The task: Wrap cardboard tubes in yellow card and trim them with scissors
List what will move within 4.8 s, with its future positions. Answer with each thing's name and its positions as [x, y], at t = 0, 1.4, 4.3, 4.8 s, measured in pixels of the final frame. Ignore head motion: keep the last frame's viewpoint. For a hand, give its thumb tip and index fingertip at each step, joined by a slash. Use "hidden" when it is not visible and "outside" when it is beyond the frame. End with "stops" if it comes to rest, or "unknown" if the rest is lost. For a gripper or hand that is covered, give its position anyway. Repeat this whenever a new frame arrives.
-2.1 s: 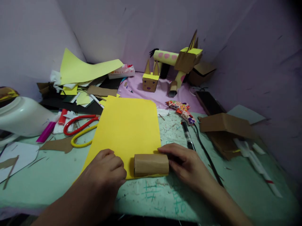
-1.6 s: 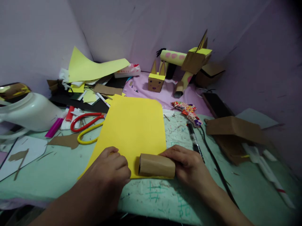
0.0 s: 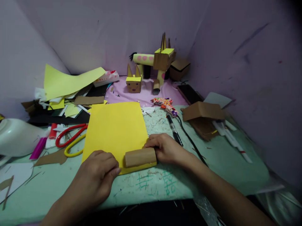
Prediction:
left hand: [118, 164]/[115, 176] [122, 172]/[128, 174] [121, 185]/[128, 187] [121, 185]/[128, 186]
right hand: [154, 151]/[142, 155] [157, 150]/[145, 146] unknown

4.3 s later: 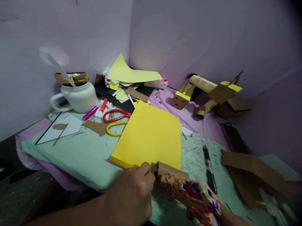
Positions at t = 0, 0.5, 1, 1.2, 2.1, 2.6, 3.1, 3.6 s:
floral patterned glue gun: hidden hidden [224, 168] [220, 151] [215, 148] stops
left hand: [143, 188]/[151, 195] [144, 188]/[151, 195] [146, 180]/[151, 192] [146, 178]/[150, 190] [151, 175]/[152, 188] [153, 175]/[154, 189] [151, 173]/[151, 185] [150, 170]/[151, 181]

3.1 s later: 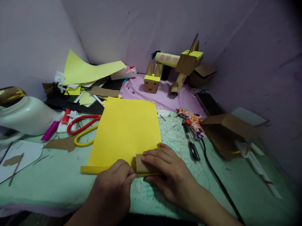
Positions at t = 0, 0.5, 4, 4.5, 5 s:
brown cardboard tube: [150, 164] [150, 163] hidden [159, 159] [153, 163]
bright yellow card sheet: [127, 134] [127, 133] hidden [142, 128] [129, 134]
right hand: [147, 176]/[141, 162] [149, 175]/[141, 160] [184, 168]/[179, 144] [163, 177]/[162, 144] [164, 170]/[165, 147]

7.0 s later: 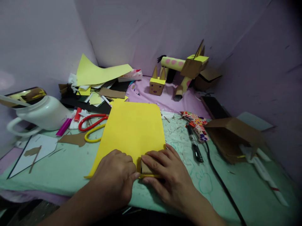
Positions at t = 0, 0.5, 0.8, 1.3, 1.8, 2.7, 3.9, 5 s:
brown cardboard tube: [152, 166] [152, 165] [152, 165] [152, 165] [153, 165] [157, 163] [158, 168] [157, 167]
left hand: [135, 171]/[130, 181] [135, 170]/[132, 180] [130, 183]/[141, 178] [134, 173]/[142, 172] [135, 173]/[138, 184] [137, 171]/[138, 180] [141, 176]/[139, 185] [141, 173]/[139, 183]
right hand: [143, 178]/[141, 160] [143, 175]/[141, 159] [144, 175]/[141, 159] [143, 175]/[141, 159] [144, 177]/[142, 160] [161, 175]/[162, 151] [168, 177]/[169, 162] [197, 129]/[203, 128]

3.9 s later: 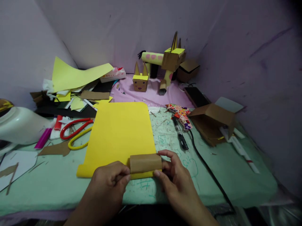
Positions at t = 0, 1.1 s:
right hand: [156, 170]/[157, 155] [181, 120]/[187, 118]

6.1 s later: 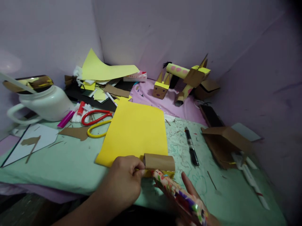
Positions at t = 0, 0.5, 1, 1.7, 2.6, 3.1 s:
bright yellow card sheet: [136, 134] [136, 133] [136, 134] [136, 135] [144, 133] [145, 132]
floral patterned glue gun: hidden hidden [218, 171] [196, 123] [201, 126] [201, 126]

